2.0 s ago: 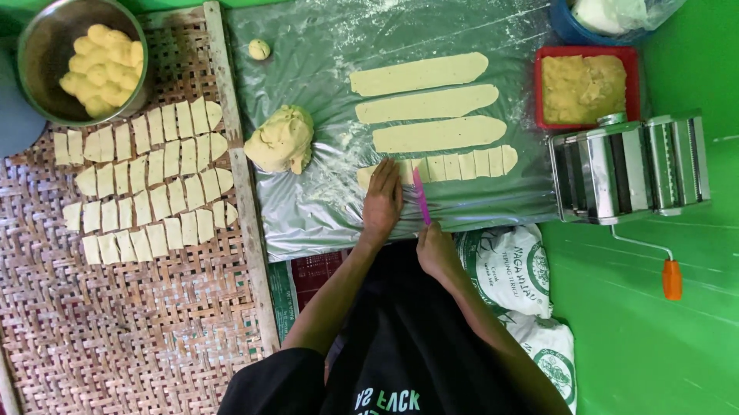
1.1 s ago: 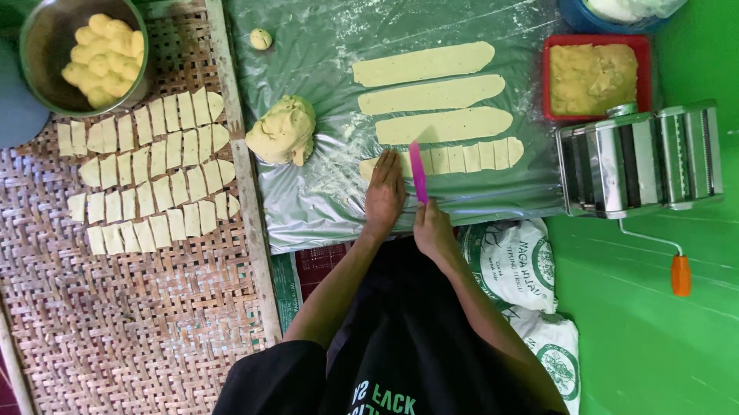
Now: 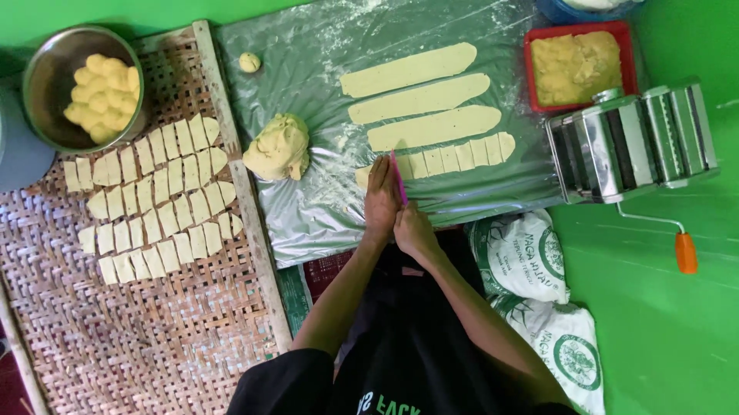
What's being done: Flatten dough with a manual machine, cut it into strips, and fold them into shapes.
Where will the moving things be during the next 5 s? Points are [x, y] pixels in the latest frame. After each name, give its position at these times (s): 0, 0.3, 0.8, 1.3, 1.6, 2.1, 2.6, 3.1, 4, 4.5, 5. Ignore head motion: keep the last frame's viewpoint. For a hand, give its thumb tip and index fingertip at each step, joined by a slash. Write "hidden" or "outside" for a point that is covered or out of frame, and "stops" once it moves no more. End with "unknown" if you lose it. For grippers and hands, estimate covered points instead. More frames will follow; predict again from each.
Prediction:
purple plastic spatula: [400, 184] [398, 179] [395, 186] [399, 186] [396, 193] [393, 197] [402, 193] [379, 184] [378, 186] [378, 189] [381, 195]
left hand: [396, 177]/[394, 161] [395, 175]/[393, 160] [393, 177]/[392, 160] [379, 174]/[378, 160] [382, 178]/[379, 164] [372, 184]/[372, 171] [368, 181]/[367, 168] [370, 181]/[370, 168] [372, 177]/[372, 164] [371, 178]/[372, 163] [365, 178]/[368, 161]
right hand: [402, 212]/[406, 211] [398, 208]/[403, 211] [397, 211]/[399, 217] [401, 215]/[404, 221] [397, 226]/[400, 230] [394, 227]/[398, 233] [400, 222]/[402, 230] [381, 212]/[386, 218] [385, 211]/[386, 220] [378, 214]/[381, 225] [383, 224]/[386, 233]

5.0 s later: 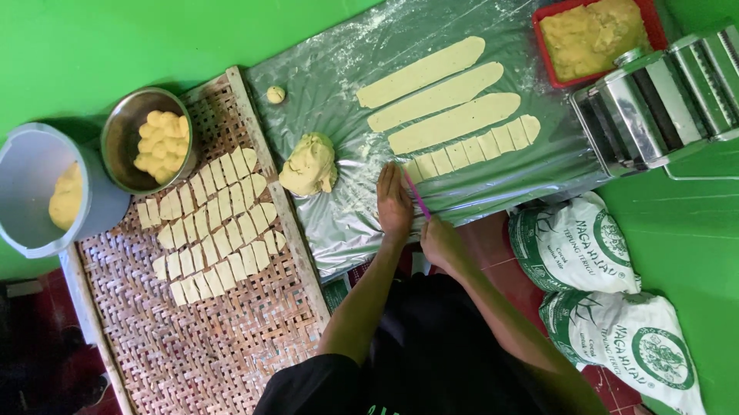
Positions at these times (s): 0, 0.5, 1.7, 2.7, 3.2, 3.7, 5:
purple plastic spatula: [418, 198] [425, 196] [402, 191] [400, 192] [402, 190] [412, 208] [460, 200]
left hand: [398, 184]/[399, 168] [391, 185]/[392, 171] [393, 190]/[390, 178] [391, 189]/[389, 178] [388, 189]/[381, 176] [388, 188]/[379, 176] [395, 184]/[387, 170]
right hand: [424, 226]/[430, 235] [431, 226]/[437, 236] [405, 219]/[412, 226] [406, 214]/[411, 222] [410, 215]/[416, 223] [421, 237]/[427, 244] [487, 207]/[478, 193]

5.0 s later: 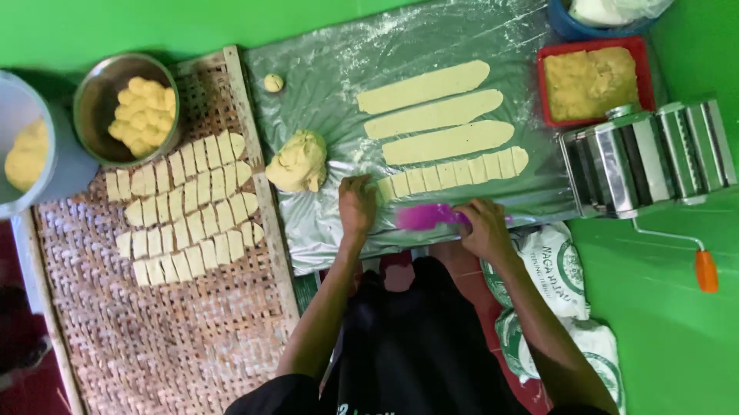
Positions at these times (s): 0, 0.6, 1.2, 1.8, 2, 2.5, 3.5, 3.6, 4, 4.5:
small dough end piece: [371, 193] [376, 189] [375, 188] [374, 186] [374, 186] [339, 217] [280, 261] [274, 265] [253, 281] [253, 278]
rounded dough end piece: [520, 159] [520, 159] [520, 159] [516, 149] [516, 150] [483, 150] [274, 268] stops
left hand: [376, 192]/[369, 177] [378, 185]/[373, 175] [382, 183]/[375, 181] [378, 183]/[373, 180] [376, 185]/[369, 179] [325, 213]/[324, 209] [255, 272]/[249, 263] [252, 272]/[244, 261] [247, 274]/[238, 264] [249, 279]/[233, 265]
right hand: [461, 227]/[454, 213] [468, 220]/[462, 206] [492, 171]/[491, 162] [517, 148]/[524, 142] [522, 144]/[523, 142] [485, 153]/[486, 135] [264, 269]/[265, 264] stops

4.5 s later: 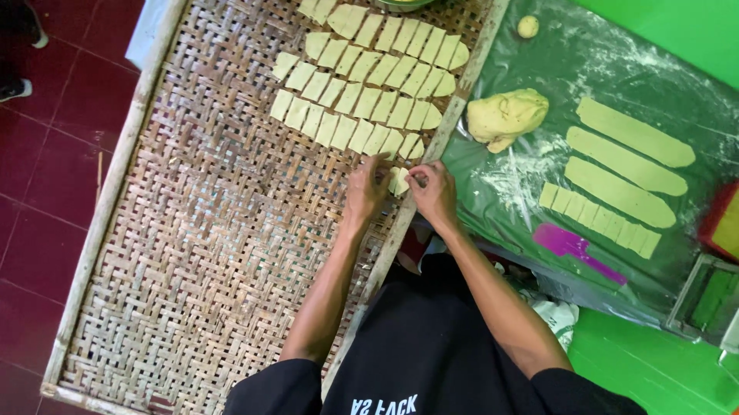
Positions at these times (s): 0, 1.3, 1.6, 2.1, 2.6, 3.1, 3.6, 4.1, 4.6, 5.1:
small dough end piece: [394, 181] [395, 173] [391, 171] [418, 163] stops
rounded dough end piece: [403, 182] [408, 177] [425, 170] stops
rectangular dough piece: [649, 244] [649, 244] [649, 244] [649, 244] [649, 244] [643, 241] [669, 254] [713, 245] [598, 228] [399, 202]
rectangular dough piece: [637, 239] [637, 239] [637, 239] [637, 239] [637, 239] [637, 239] [651, 246] [639, 247] [544, 245] [397, 226]
left hand: [392, 179]/[390, 155] [399, 184]/[390, 171] [395, 181]/[387, 169] [466, 189]/[472, 182] [617, 232]/[620, 223] [642, 232]/[636, 227] [666, 237]/[658, 238] [645, 229]/[649, 225] [557, 231]/[552, 235] [395, 209]/[393, 218]
right hand: [406, 179]/[411, 175] [411, 173]/[416, 167] [430, 198]/[432, 190] [566, 226]/[567, 218] [648, 238]/[658, 234] [644, 233]/[651, 235] [660, 254]/[668, 244] [681, 253]/[694, 241] [575, 216]/[581, 198] [406, 189]/[406, 176]

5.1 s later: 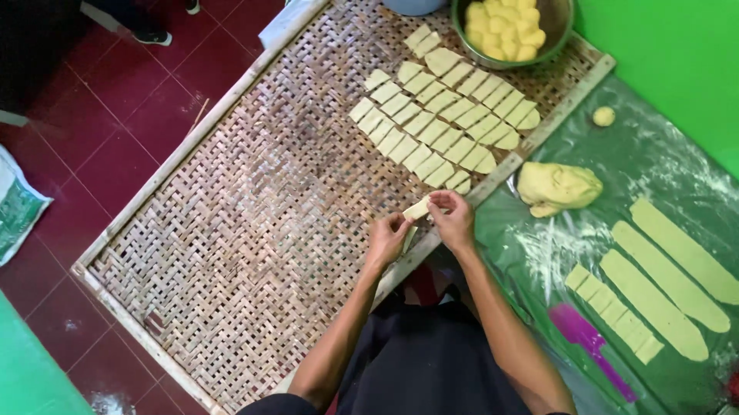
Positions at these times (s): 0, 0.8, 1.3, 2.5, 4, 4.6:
rectangular dough piece: [417, 210] [408, 193] [400, 197] stops
rectangular dough piece: [409, 237] [397, 225] [393, 214] [398, 189] [388, 191] [388, 191]
rectangular dough piece: [637, 338] [637, 338] [637, 338] [637, 338] [637, 338] [621, 322]
left hand: [412, 220]/[408, 229] [402, 213]/[402, 210] [398, 209]/[381, 179] [394, 200]/[389, 193] [613, 329]/[622, 325] [623, 319]/[622, 310]
right hand: [428, 206]/[431, 195] [420, 186]/[420, 185] [399, 210]/[401, 205] [408, 187]/[409, 183] [638, 340]/[654, 334] [639, 334]/[644, 327]

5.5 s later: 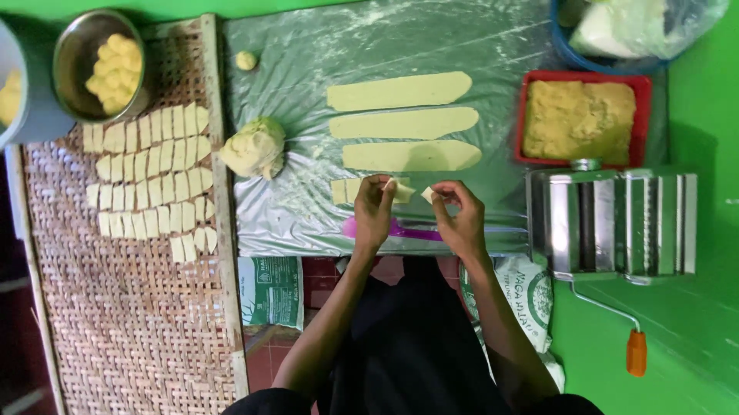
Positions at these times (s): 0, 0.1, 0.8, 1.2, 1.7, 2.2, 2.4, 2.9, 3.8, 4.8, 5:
rectangular dough piece: [431, 195] [417, 200] [190, 273] [156, 281] [164, 270] [171, 267] [157, 270] [136, 278] stops
rectangular dough piece: [398, 189] [386, 192] [214, 279] [190, 286] [160, 295] [132, 304] [121, 302] [144, 273] [148, 266] [130, 271] [130, 271]
left hand: [393, 185]/[390, 180] [383, 188]/[380, 181] [213, 271]/[225, 269] [169, 283]/[180, 284] [174, 277]/[180, 277] [146, 299]/[140, 288] [139, 295]/[124, 283] [162, 272]/[145, 266] [163, 271]/[147, 271] [314, 241]/[320, 230] [350, 224]/[357, 212]
right hand: [433, 197]/[431, 189] [425, 197]/[422, 183] [203, 263]/[205, 255] [172, 269]/[168, 263] [190, 253]/[187, 251] [186, 253]/[184, 250] [171, 253]/[172, 251] [163, 260]/[164, 256] [171, 244]/[168, 244] [367, 233]/[362, 222] [396, 218]/[394, 206]

